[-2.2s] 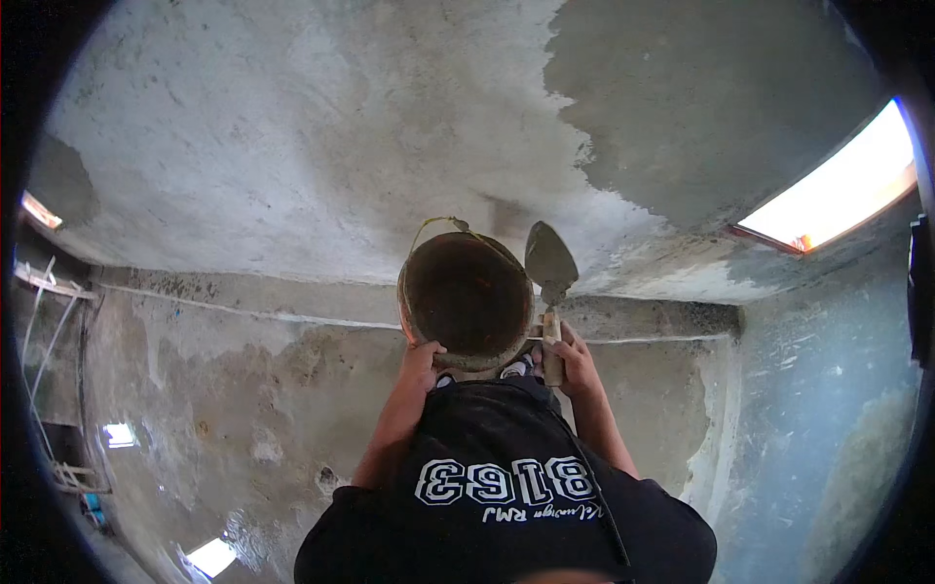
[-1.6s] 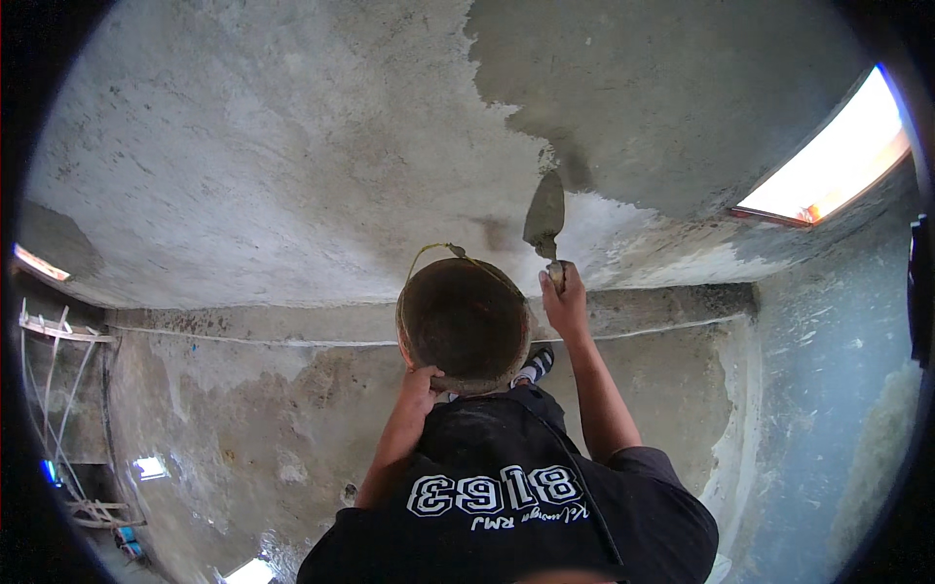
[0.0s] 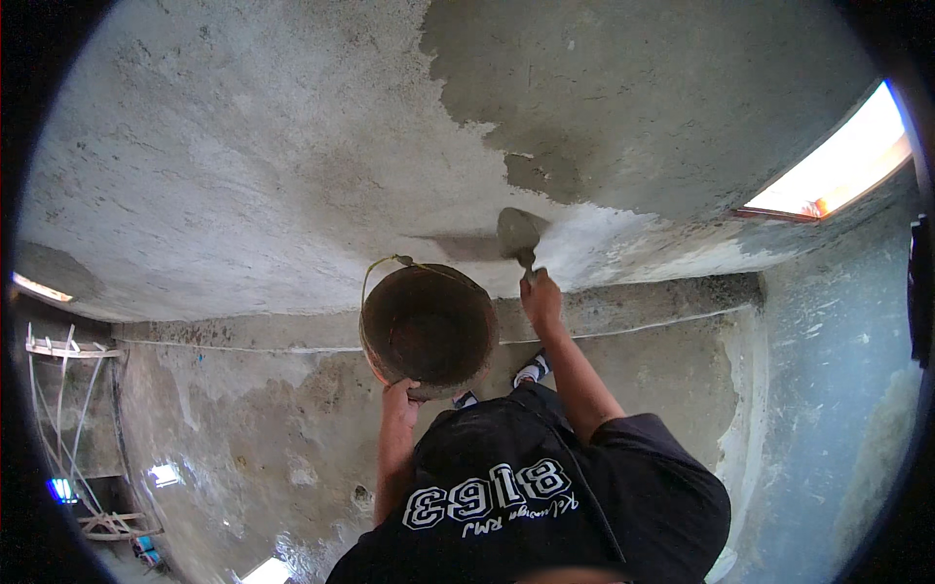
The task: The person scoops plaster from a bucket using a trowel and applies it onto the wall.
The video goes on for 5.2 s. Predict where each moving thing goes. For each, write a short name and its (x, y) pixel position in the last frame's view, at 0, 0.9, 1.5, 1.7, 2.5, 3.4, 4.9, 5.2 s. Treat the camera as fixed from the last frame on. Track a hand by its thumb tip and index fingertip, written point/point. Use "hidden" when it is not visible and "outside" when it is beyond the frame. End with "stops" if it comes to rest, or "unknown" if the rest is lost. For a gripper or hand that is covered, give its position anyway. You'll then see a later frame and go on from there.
plaster-coated bucket with wire handle: (430, 328) (434, 339) (432, 335) (429, 338) (402, 327) (565, 338) (525, 350) (485, 353)
pointed trowel with wooden handle: (522, 245) (550, 201) (517, 211) (539, 313) (602, 429) (567, 374) (624, 320) (567, 275)
left hand: (413, 381)/(409, 371) (415, 389)/(409, 375) (413, 387)/(407, 371) (412, 391)/(406, 374) (409, 408)/(411, 386) (532, 409)/(519, 378) (515, 407)/(504, 392) (479, 411)/(468, 394)
right hand: (524, 276)/(537, 273) (545, 238)/(559, 238) (524, 243)/(538, 239) (556, 335)/(562, 332) (598, 432)/(599, 439) (597, 403)/(585, 384) (652, 360)/(631, 378) (585, 332)/(578, 327)

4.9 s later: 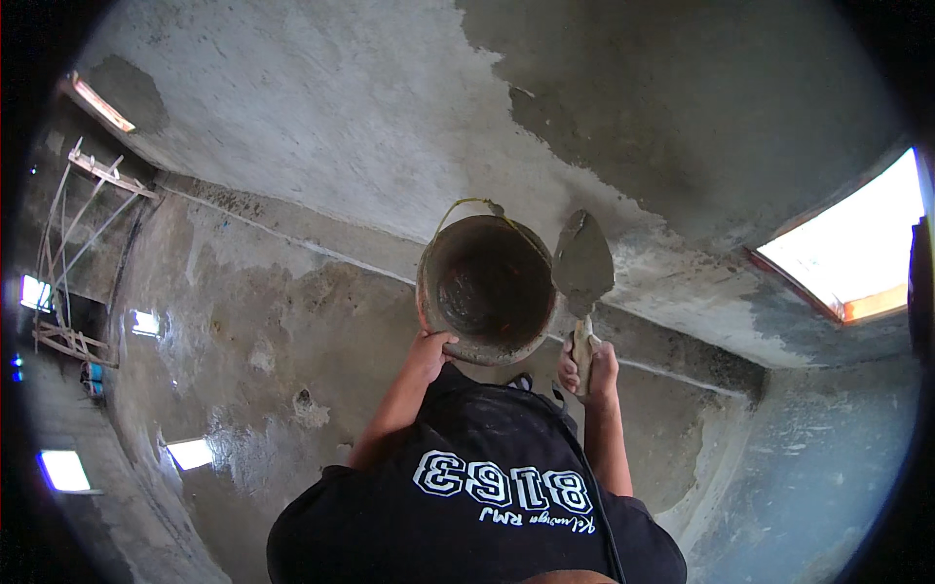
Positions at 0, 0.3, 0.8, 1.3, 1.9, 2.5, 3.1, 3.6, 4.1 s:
plaster-coated bucket with wire handle: (486, 289) (450, 277) (377, 261) (370, 243) (375, 238) (372, 242) stops
pointed trowel with wooden handle: (581, 283) (535, 209) (496, 142) (482, 148) (499, 120) (558, 144) (554, 148) (510, 140) (569, 121)
left hand: (452, 337)/(450, 320) (419, 325)/(419, 311) (347, 306)/(347, 289) (339, 288)/(338, 273) stops
right hand: (596, 338)/(568, 347) (531, 267)/(531, 265) (491, 182)/(505, 181) (479, 192)/(498, 184) (488, 169)/(509, 165) (539, 190)/(555, 194) (536, 185)/(552, 190) (505, 186)/(531, 182) (560, 162)/(579, 165)

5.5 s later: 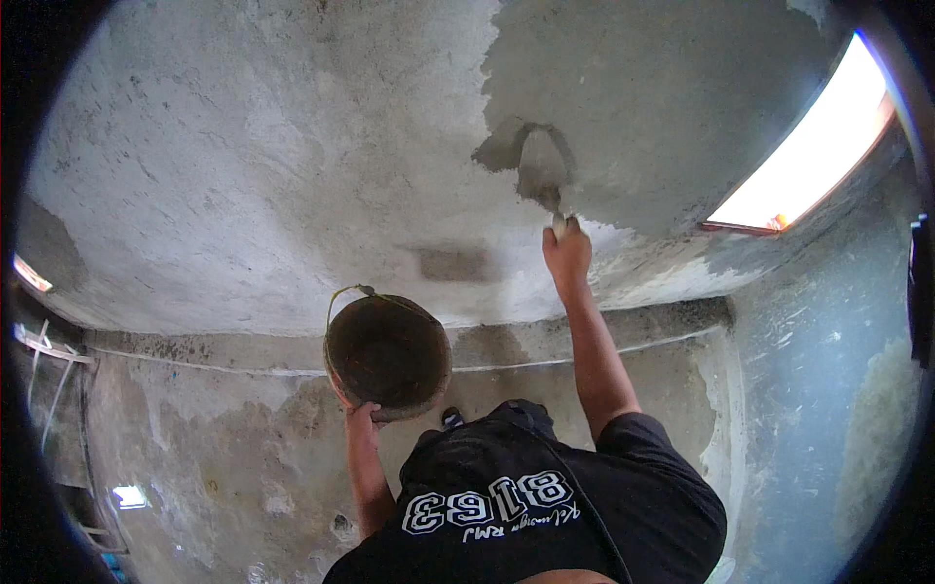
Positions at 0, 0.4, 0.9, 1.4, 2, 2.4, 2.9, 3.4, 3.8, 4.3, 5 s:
plaster-coated bucket with wire handle: (387, 356) (390, 359) (410, 368) (408, 384) (382, 380) (377, 373) (378, 375) (382, 370) (384, 371) (380, 383) (385, 371)
pointed trowel with wooden handle: (546, 180) (519, 311) (525, 255) (482, 218) (521, 199) (512, 171) (519, 174) (501, 235) (504, 238) (515, 186) (517, 162)
left hand: (373, 405)/(364, 391) (379, 409)/(369, 395) (397, 415)/(390, 406) (404, 434)/(394, 425) (377, 428)/(369, 418) (368, 420)/(359, 410) (369, 423)/(361, 412) (372, 416)/(362, 403) (375, 419)/(367, 407) (370, 428)/(363, 419) (375, 416)/(368, 408)
right hand: (546, 229)/(563, 225) (541, 327)/(546, 324) (546, 291)/(557, 289) (500, 252)/(515, 241) (525, 236)/(538, 240) (510, 214)/(524, 216) (520, 220)/(535, 220) (507, 269)/(522, 272) (500, 267)/(515, 271) (506, 226)/(515, 233) (514, 198)/(531, 209)

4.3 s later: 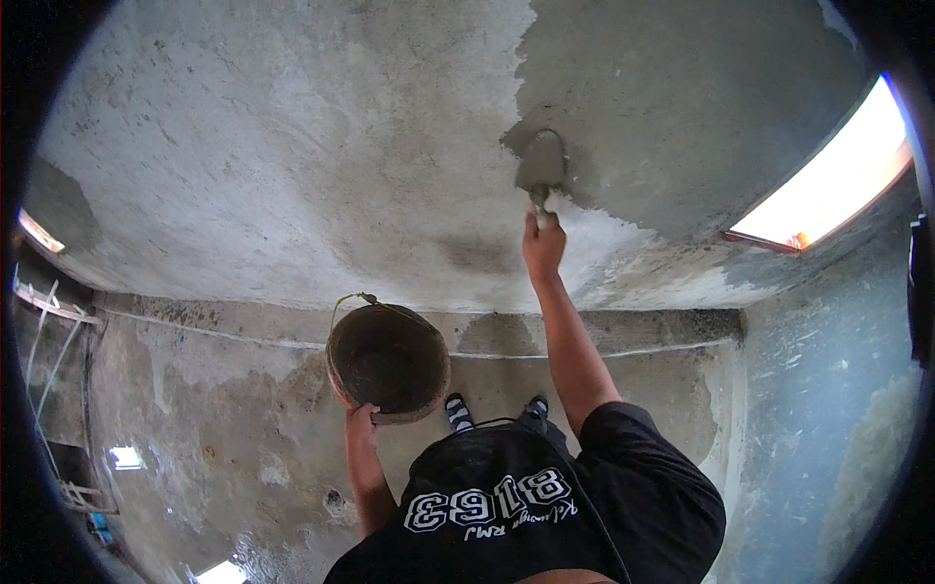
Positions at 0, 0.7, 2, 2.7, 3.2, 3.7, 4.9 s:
plaster-coated bucket with wire handle: (387, 362) (393, 350) (451, 337) (524, 338) (551, 339) (570, 348) (579, 336)
pointed trowel with wooden handle: (541, 175) (546, 151) hidden (663, 325) (593, 371) (566, 356) (581, 371)
left hand: (373, 406)/(367, 396) (379, 395)/(373, 386) (427, 374)/(418, 362) (494, 381)/(481, 373) (521, 377)/(511, 367) (543, 377)/(524, 342) (552, 338)/(528, 326)
right hand: (528, 214)/(537, 222) (539, 187)/(556, 199) (589, 471)/(594, 459) (651, 360)/(651, 357) (639, 376)/(641, 359) (596, 357)/(592, 352) (619, 377)/(610, 373)

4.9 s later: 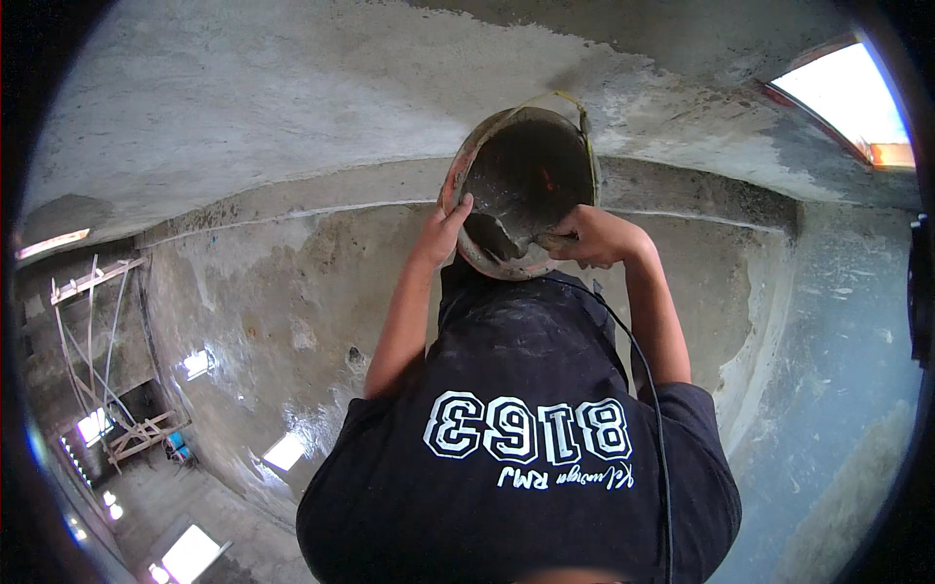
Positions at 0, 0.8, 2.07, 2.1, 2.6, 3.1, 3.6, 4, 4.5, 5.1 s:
plaster-coated bucket with wire handle: (522, 191) (506, 175) (442, 188) (440, 189) (435, 188) (436, 198) (431, 193) (423, 202) (418, 187) (407, 188)
pointed trowel with wooden handle: (508, 239) (550, 206) (511, 174) (507, 176) (492, 181) (495, 193) (474, 211) (479, 123) (462, 107) (445, 57)
left hand: (471, 195)/(459, 178) (451, 182)/(440, 167) (407, 224)/(398, 206) (405, 225)/(396, 209) (399, 221)/(369, 194) (408, 236)/(411, 229) (401, 239)/(369, 206) (389, 245)/(369, 216) (376, 223)/(370, 203) (369, 229)/(362, 210)
right hand: (561, 255)/(557, 246) (609, 246)/(583, 240) (550, 220)/(537, 240) (546, 221)/(534, 240) (535, 224)/(532, 244) (529, 242)/(527, 262) (517, 257)/(514, 262) (513, 179)/(482, 199) (506, 153)/(484, 165) (465, 99)/(480, 86)

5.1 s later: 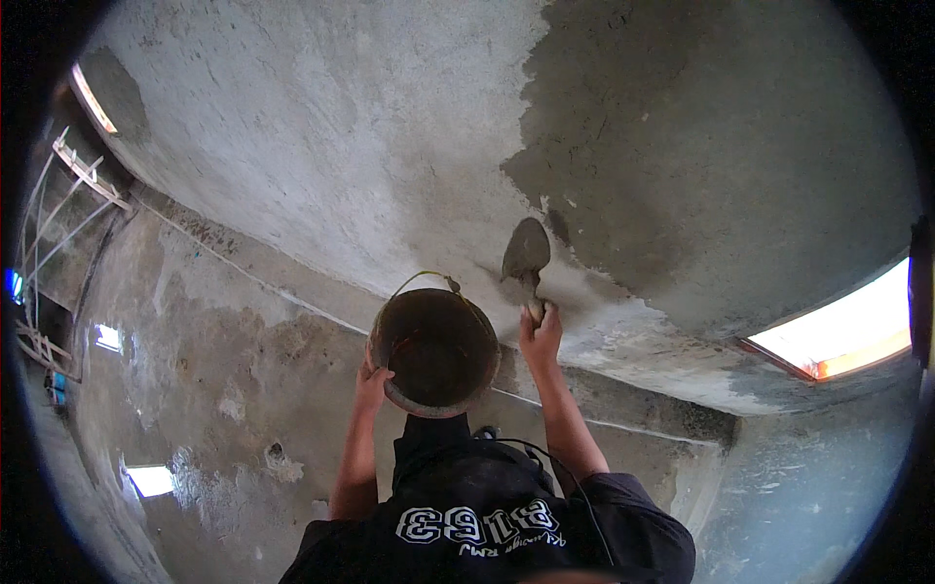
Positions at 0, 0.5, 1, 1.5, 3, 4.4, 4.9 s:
pointed trowel with wooden handle: (527, 264) (522, 270) (551, 249) (506, 261) (560, 255) (554, 251) (551, 276)
right hand: (527, 308)/(541, 301) (513, 308)/(525, 307) (540, 286)/(551, 289) (509, 299)/(523, 303) (548, 293)/(562, 294) (548, 292)/(562, 293) (547, 307)/(559, 308)

